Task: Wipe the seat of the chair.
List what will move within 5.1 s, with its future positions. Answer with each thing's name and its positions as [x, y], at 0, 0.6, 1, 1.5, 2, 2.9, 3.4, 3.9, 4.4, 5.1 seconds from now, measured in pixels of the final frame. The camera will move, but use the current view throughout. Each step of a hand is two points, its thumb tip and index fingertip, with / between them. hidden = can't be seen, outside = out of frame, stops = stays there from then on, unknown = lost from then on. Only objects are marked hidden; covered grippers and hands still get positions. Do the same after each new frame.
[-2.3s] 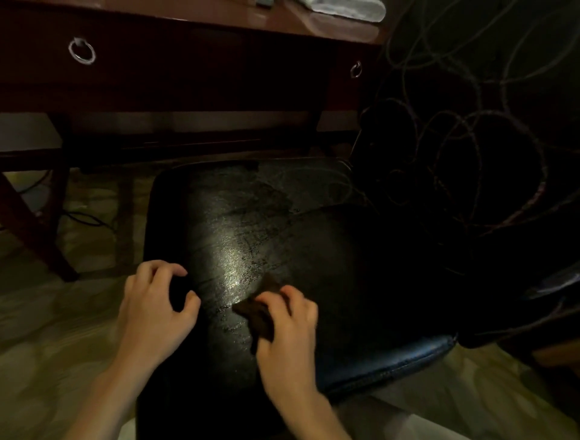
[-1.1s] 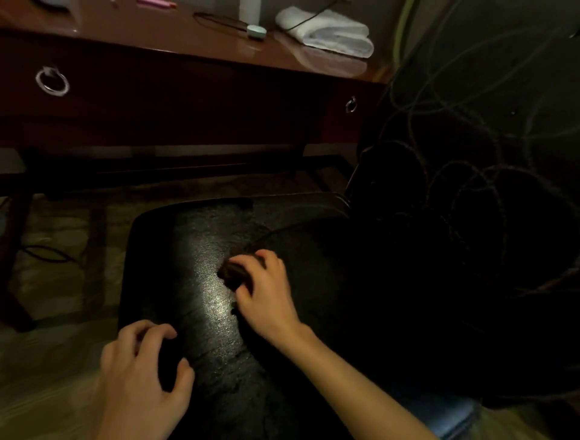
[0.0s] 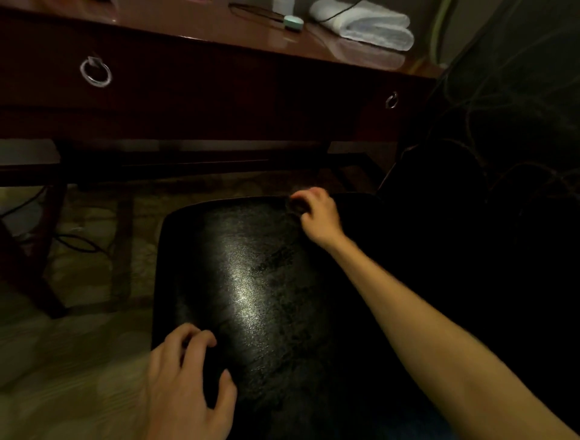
dark brown cleaning cloth: [298, 205] [372, 214] [194, 269] [248, 234] [309, 328] outside outside outside [532, 413] outside
black leather swivel chair: [362, 277] [349, 269] [360, 278] [343, 280] [380, 290] [403, 283] [424, 275] [425, 305] [409, 313] [450, 327]
left hand: [231, 374]/[220, 339] [230, 374]/[220, 339] [227, 375]/[219, 344] [185, 369]/[177, 347] [183, 363]/[175, 340] [187, 403]/[187, 372] outside outside outside outside
right hand: [309, 216]/[297, 195] [376, 227]/[375, 210] [217, 278]/[193, 257] [233, 241]/[237, 236] [304, 338]/[291, 310] outside outside outside/[579, 407] [528, 412]/[517, 394] outside

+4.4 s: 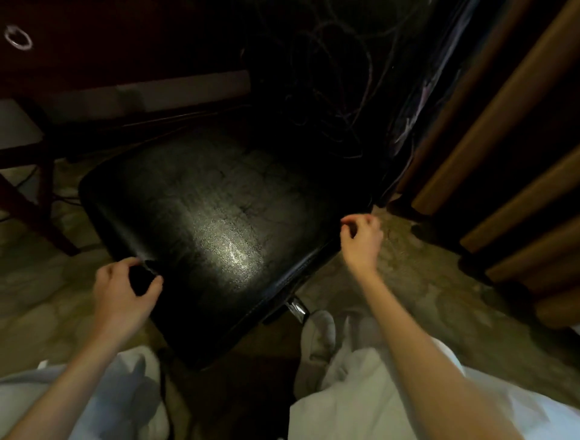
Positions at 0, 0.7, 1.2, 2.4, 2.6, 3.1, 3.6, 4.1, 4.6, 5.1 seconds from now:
dark brown cleaning cloth: [351, 227] [365, 251] [357, 258] [370, 254] [354, 251] [279, 301] [210, 349] [294, 306] [161, 356] [219, 358]
black leather swivel chair: [258, 172] [268, 169] [267, 174] [269, 187] [271, 185] [273, 188] [263, 194] [251, 204] [241, 208] [241, 209]
left hand: [159, 280]/[142, 261] [155, 327]/[146, 304] [154, 323]/[147, 303] [156, 323]/[150, 304] [157, 324]/[153, 302] [147, 323]/[150, 311] [141, 335]/[156, 317] [140, 334]/[158, 322] [136, 336]/[158, 323] [128, 340]/[147, 324]
right hand: [346, 225]/[344, 218] [368, 239]/[375, 231] [352, 250]/[356, 243] [367, 253]/[374, 256] [348, 252]/[356, 250] [279, 302]/[285, 292] [198, 346]/[200, 335] [290, 304]/[297, 292] [155, 389]/[153, 372] [221, 364]/[224, 349]

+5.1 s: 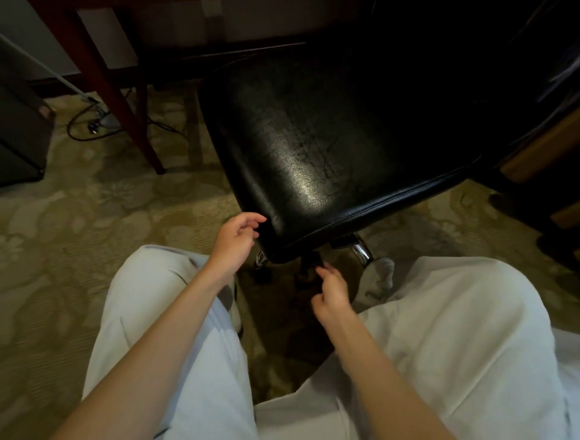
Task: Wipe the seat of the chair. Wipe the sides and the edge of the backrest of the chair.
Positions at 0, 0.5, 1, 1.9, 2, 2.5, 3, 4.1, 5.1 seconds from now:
dark brown cleaning cloth: [311, 265] [315, 236] [362, 187] [375, 157] [358, 165] [477, 153] [464, 161] outside [539, 159]
black leather swivel chair: [367, 122] [370, 113] [377, 104] [386, 73] [383, 74] [391, 86] [385, 95] [423, 74] [411, 84]
left hand: [249, 229]/[266, 218] [242, 224]/[260, 216] [254, 227]/[269, 219] [313, 233]/[300, 207] [314, 235]/[300, 206] [299, 222]/[297, 199] [275, 225]/[279, 201] [406, 175]/[406, 164] [403, 176]/[402, 162]
right hand: [313, 269]/[315, 259] [344, 237]/[338, 229] [345, 205]/[340, 194] [359, 173]/[363, 165] [354, 188]/[349, 173] [476, 164]/[472, 157] [460, 179]/[461, 164] outside [509, 177]/[530, 152]

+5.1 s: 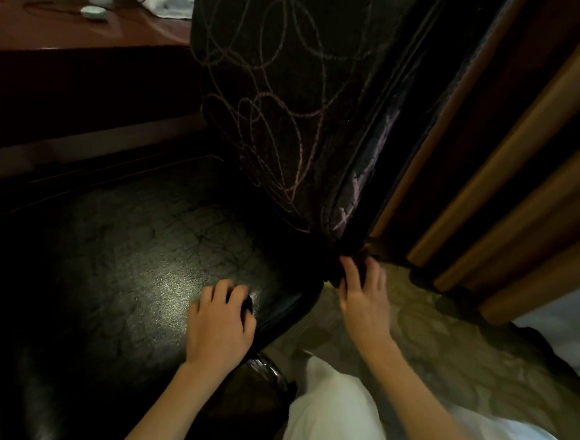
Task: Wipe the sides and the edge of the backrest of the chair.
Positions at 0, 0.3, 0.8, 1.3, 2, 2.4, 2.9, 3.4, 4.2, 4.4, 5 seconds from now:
dark brown cleaning cloth: [359, 260] [347, 294] [343, 282] [344, 258] [350, 259] [343, 266] [371, 244] [417, 154] [393, 165] [398, 176] [348, 219]
black leather swivel chair: [227, 218] [229, 219] [226, 220] [230, 220] [224, 225] [224, 221] [228, 214] [242, 198] stops
left hand: [249, 313]/[245, 295] [248, 313]/[245, 295] [249, 312]/[244, 294] [250, 310]/[245, 293] [248, 313]/[241, 296] [248, 313]/[242, 295] [248, 317]/[240, 297] [249, 324]/[244, 302] [252, 325]/[247, 303] [251, 318]/[245, 300] [249, 313]/[244, 300]
right hand: [345, 280]/[350, 256] [335, 322]/[339, 293] [332, 309]/[336, 275] [334, 282]/[339, 250] [336, 270]/[337, 247] [326, 283]/[331, 258] [354, 255]/[359, 232] [387, 173]/[401, 150] [369, 188]/[382, 164] [380, 188]/[390, 170] [334, 238]/[340, 222]

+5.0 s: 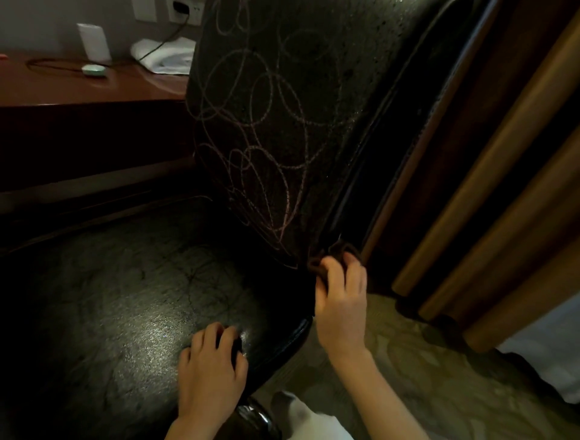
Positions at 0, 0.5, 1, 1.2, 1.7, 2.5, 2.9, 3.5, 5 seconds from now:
dark brown cleaning cloth: [333, 257] [359, 190] [349, 233] [343, 229] [377, 217] [324, 219] [311, 249] [328, 268] [346, 267]
black leather swivel chair: [231, 238] [231, 238] [230, 238] [231, 240] [233, 236] [230, 237] [229, 240] [217, 242] [236, 238]
left hand: [241, 354]/[236, 340] [242, 356]/[237, 341] [242, 352]/[236, 336] [241, 353]/[235, 338] [241, 355]/[235, 338] [241, 352]/[236, 337] [243, 362]/[236, 339] [249, 347]/[242, 327] [244, 352]/[236, 336]
right hand: [321, 275]/[326, 259] [347, 211]/[354, 190] [341, 247]/[345, 228] [333, 244]/[336, 225] [367, 232]/[369, 212] [324, 239]/[319, 223] [318, 264]/[310, 253] [340, 307]/[324, 274] [326, 288]/[339, 267]

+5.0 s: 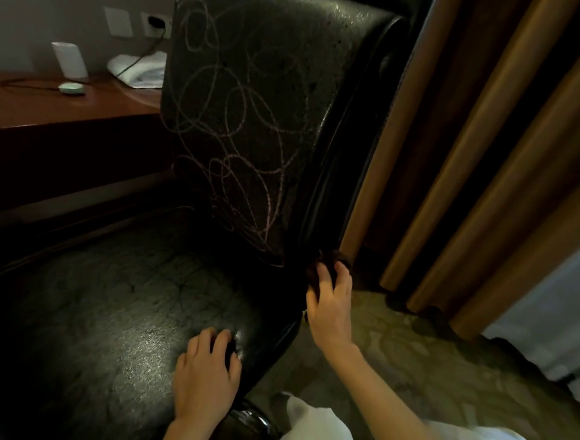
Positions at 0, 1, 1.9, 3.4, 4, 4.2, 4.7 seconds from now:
dark brown cleaning cloth: [329, 266] [422, 62] outside [206, 252] [92, 386] [137, 380] [171, 409]
black leather swivel chair: [222, 245] [228, 233] [225, 229] [161, 236] [105, 260] [66, 273] [28, 283]
left hand: [236, 354]/[228, 341] [237, 369]/[227, 362] [244, 342]/[237, 313] outside outside outside outside
right hand: [311, 287]/[322, 266] [411, 84]/[438, 30] outside [218, 262]/[205, 249] [69, 426]/[79, 406] [130, 418]/[121, 397] [163, 436]/[166, 396]

